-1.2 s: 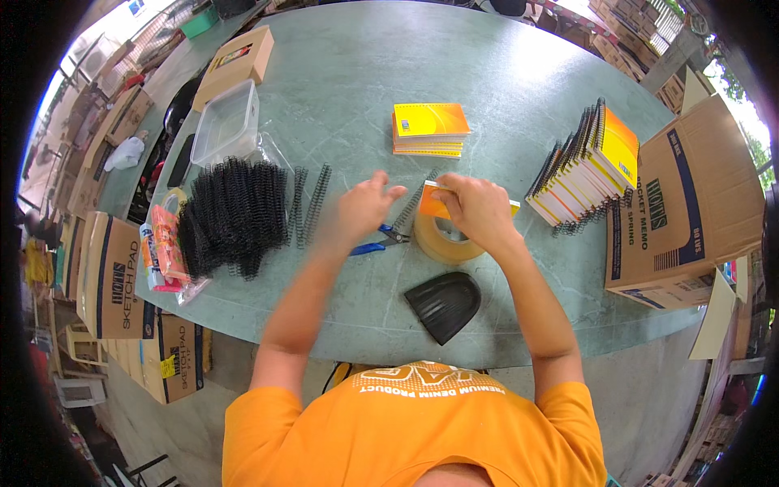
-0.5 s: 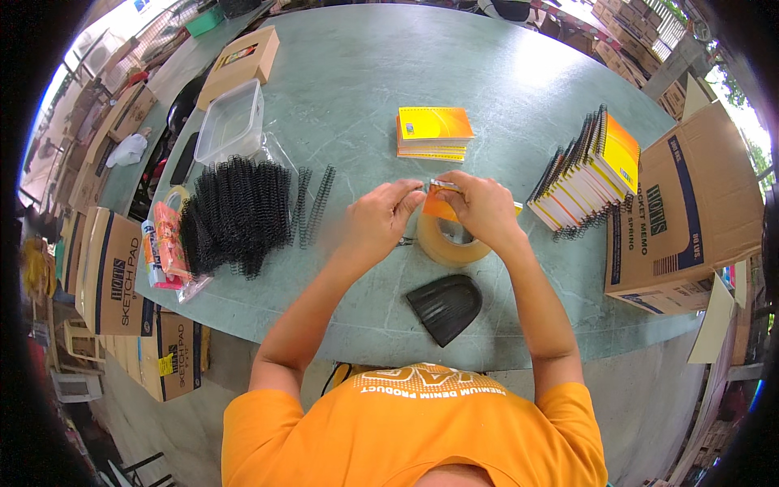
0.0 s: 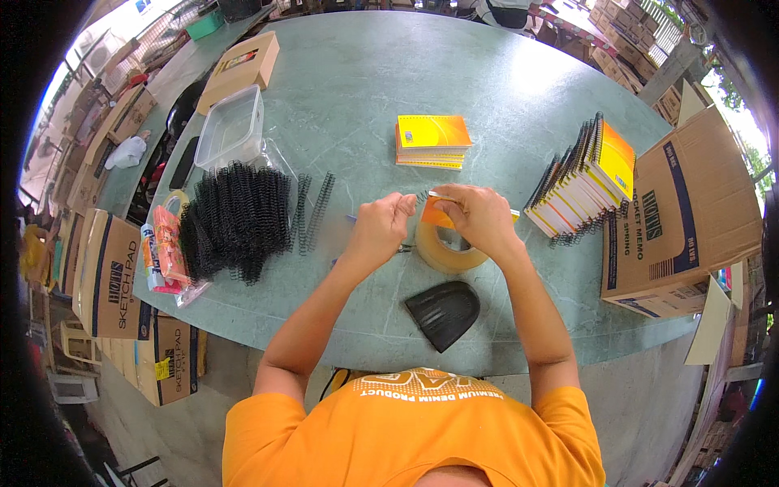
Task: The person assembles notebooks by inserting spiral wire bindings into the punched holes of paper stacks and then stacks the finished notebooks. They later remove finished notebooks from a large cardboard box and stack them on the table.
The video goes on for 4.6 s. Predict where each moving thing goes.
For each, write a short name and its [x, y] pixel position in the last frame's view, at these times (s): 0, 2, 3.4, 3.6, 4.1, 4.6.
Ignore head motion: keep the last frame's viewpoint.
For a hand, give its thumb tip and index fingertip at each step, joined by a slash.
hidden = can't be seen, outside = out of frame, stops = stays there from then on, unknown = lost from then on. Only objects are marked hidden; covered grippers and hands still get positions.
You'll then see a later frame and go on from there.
yellow-orange pocket notebook: [441, 212] [462, 221] [415, 203] [415, 203] [411, 205] [457, 223]
black rubber pad: [444, 313] [441, 190] [446, 300] stops
black spiral coil: [420, 197] [444, 211] [414, 197] [415, 195] [410, 197] [459, 205]
left hand: [414, 200]/[408, 206] [427, 200]/[441, 163] [493, 239]/[496, 229] [490, 239]/[498, 232] [485, 230]/[492, 224] [454, 217]/[456, 197]
right hand: [441, 204]/[437, 195] [465, 227]/[463, 213] [468, 233]/[465, 230] [468, 232]/[466, 228] [464, 232]/[463, 224] [476, 225]/[472, 211]

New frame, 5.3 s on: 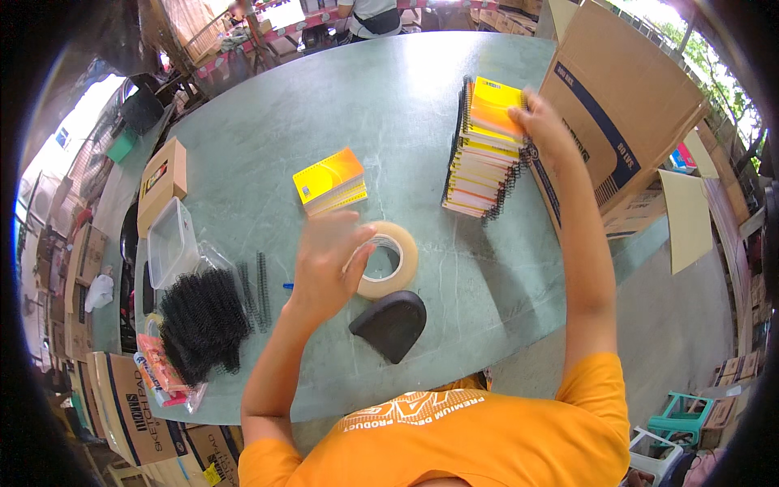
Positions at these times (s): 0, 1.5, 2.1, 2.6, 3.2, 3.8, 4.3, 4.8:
yellow-orange pocket notebook: [327, 175] [374, 237] [356, 251] [353, 258] [382, 248] stops
black rubber pad: [391, 325] [391, 325] [391, 325] [391, 325] [391, 325] [312, 251] [302, 246] [320, 234]
black spiral coil: hidden [270, 259] [314, 257] [326, 252] [304, 248] [346, 244] [352, 246] [367, 239]
left hand: [366, 248]/[370, 231] [274, 270]/[265, 272] [312, 265]/[317, 254] [328, 257]/[319, 243] [373, 295]/[362, 280] [312, 273]/[299, 236] [305, 260]/[295, 228] [326, 244]/[319, 213]
right hand: [513, 96]/[522, 81] [381, 232]/[376, 221] [364, 248]/[358, 239] [351, 251]/[349, 245] [342, 246]/[338, 235] [396, 248]/[391, 235] [379, 248]/[372, 233] [379, 254]/[372, 241]

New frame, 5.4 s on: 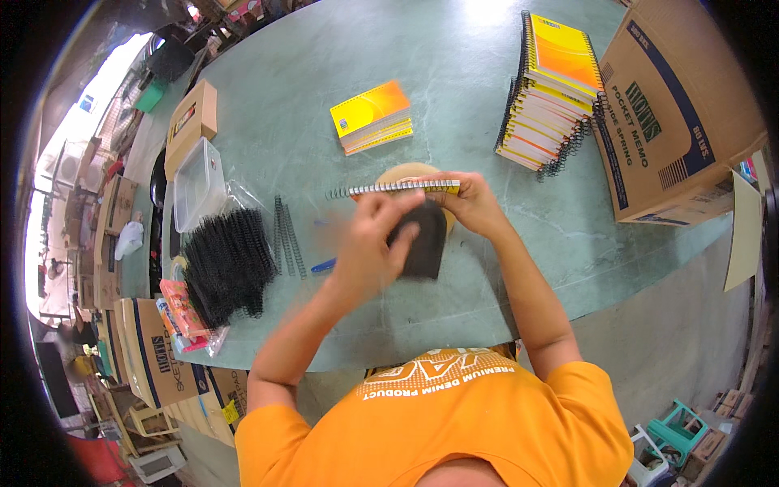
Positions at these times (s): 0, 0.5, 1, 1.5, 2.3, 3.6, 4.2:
yellow-orange pocket notebook: [405, 189] [421, 189] [372, 190] [369, 190] [575, 25] [563, 51] [563, 51]
yellow-orange pocket notebook: [370, 108] [370, 108] [370, 108] [370, 108] [370, 108] [469, 156] [418, 180]
black rubber pad: [420, 240] [416, 272] stops
black spiral coil: [394, 187] [421, 180] [372, 181] [369, 180] [556, 34] [526, 43] [526, 43]
black spiral coil: hidden hidden hidden hidden hidden [338, 201] [363, 190]
left hand: [409, 227]/[412, 193] [407, 186]/[406, 169] [447, 190]/[452, 180] [441, 191]/[448, 175] [393, 167]/[387, 144] [357, 197]/[355, 198] [352, 201]/[347, 195]
right hand: [426, 197]/[415, 180] [426, 195]/[415, 182] [432, 197]/[427, 196] [434, 192]/[431, 198] [555, 46]/[557, 13] [451, 153]/[449, 146] [398, 185]/[396, 170]

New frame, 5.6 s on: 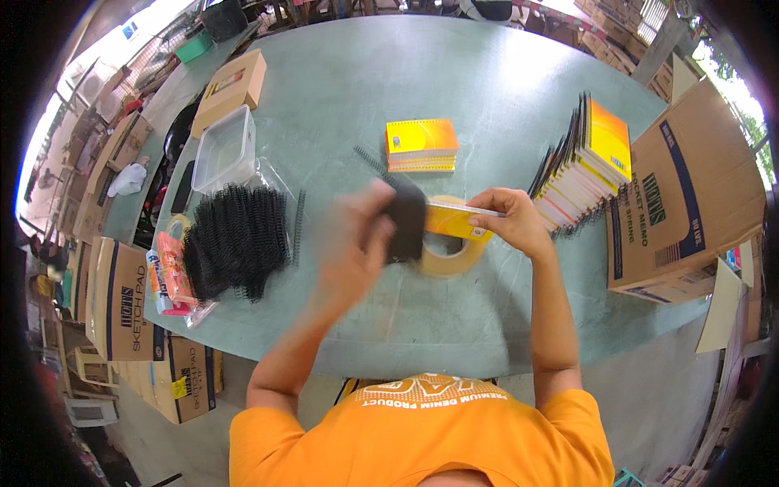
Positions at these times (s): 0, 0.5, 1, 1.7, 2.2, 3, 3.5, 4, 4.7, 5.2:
yellow-orange pocket notebook: [458, 222] [453, 224] [455, 228] [442, 222] [436, 221] [459, 237] [398, 226] [490, 190] [601, 135] [609, 131]
black rubber pad: [402, 222] [405, 227] [426, 235] [461, 264] [471, 291] [477, 313] [477, 313] [477, 313] [440, 321] [428, 317]
black spiral coil: [430, 203] [343, 195] [348, 190] [404, 206] [420, 210] [454, 223] [392, 213] [521, 211] [573, 122] [582, 120]
left hand: [396, 243]/[401, 212] [387, 223]/[390, 192] [397, 221]/[406, 192] [427, 233]/[441, 212] [446, 278]/[455, 257] [470, 234]/[470, 215] [469, 238]/[475, 228] [485, 293]/[489, 253] [451, 288]/[457, 272] [407, 158]/[405, 155]
right hand: [464, 221]/[461, 208] [453, 227]/[451, 208] [453, 227]/[449, 211] [447, 238]/[443, 218] [452, 233]/[444, 213] [465, 239]/[464, 228] [466, 240]/[467, 232] [519, 179]/[532, 152] [623, 130]/[630, 113] [515, 206]/[510, 175]

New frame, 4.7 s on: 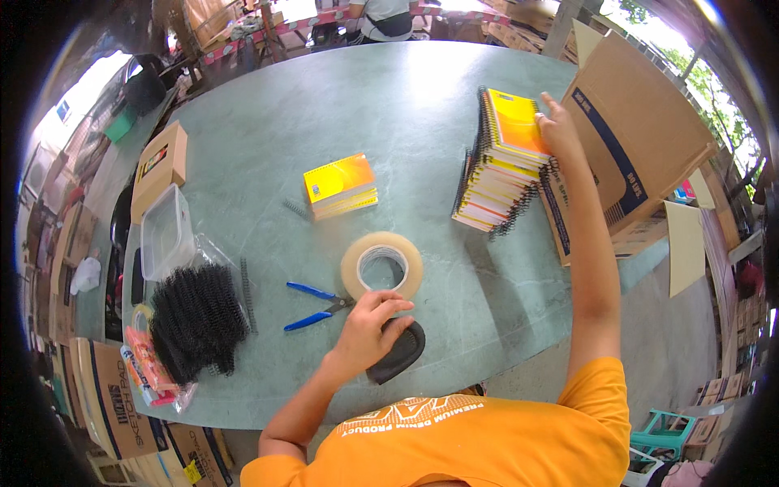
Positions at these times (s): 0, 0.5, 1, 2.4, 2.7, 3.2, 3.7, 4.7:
yellow-orange pocket notebook: [338, 178] [342, 176] [419, 232] [391, 263] [385, 268] [372, 247] [365, 262] [363, 275]
black spiral coil: [298, 211] [298, 211] [298, 211] [280, 210] [312, 267] [310, 268] [333, 257] [352, 271]
left hand: [401, 317]/[402, 300] [333, 201]/[330, 198] [360, 240]/[361, 234] [257, 236]/[261, 215] [328, 309]/[341, 295] [309, 278]/[293, 269] [330, 272]/[325, 257] [338, 270]/[337, 260]
right hand: [536, 113]/[541, 93] [437, 226]/[423, 198] [424, 221]/[419, 216] [401, 269]/[400, 257] [393, 270]/[391, 259] [381, 244]/[377, 233] [358, 253]/[355, 244] [368, 274]/[354, 260]

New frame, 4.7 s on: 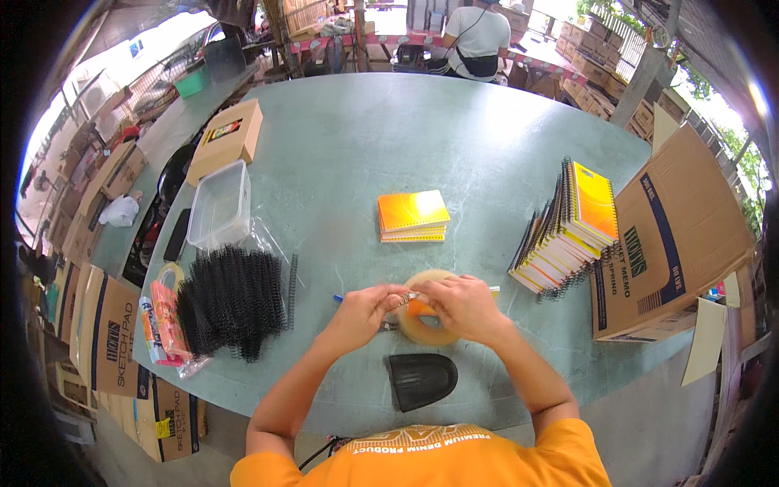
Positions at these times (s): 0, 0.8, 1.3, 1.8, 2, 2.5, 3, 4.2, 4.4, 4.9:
yellow-orange pocket notebook: [424, 306] [456, 292] [442, 284] [437, 278] [439, 281] [443, 287] [447, 294] [434, 292] [439, 293] [392, 288]
black rubber pad: [421, 380] [431, 380] [406, 323] [407, 302] [403, 289] [404, 271] [416, 272] [428, 370] stops
black spiral coil: [408, 297] [388, 291] [376, 279] [393, 263] [420, 268] [428, 275] [438, 289] [441, 290] [447, 287] [394, 278]
left hand: [400, 295]/[400, 284] [428, 375]/[431, 348] [383, 313]/[401, 283] [391, 289]/[403, 268] [387, 284]/[399, 261] [396, 275]/[398, 247] [416, 278]/[423, 253] [429, 295]/[424, 280] [435, 296]/[430, 280] [463, 297]/[469, 288]
right hand: [425, 305]/[416, 288] [471, 292]/[476, 281] [452, 284]/[450, 273] [440, 282]/[440, 270] [439, 285]/[438, 273] [439, 291]/[437, 277] [437, 301]/[429, 284] [444, 297]/[441, 275] [445, 296]/[444, 278] [450, 300]/[446, 294]

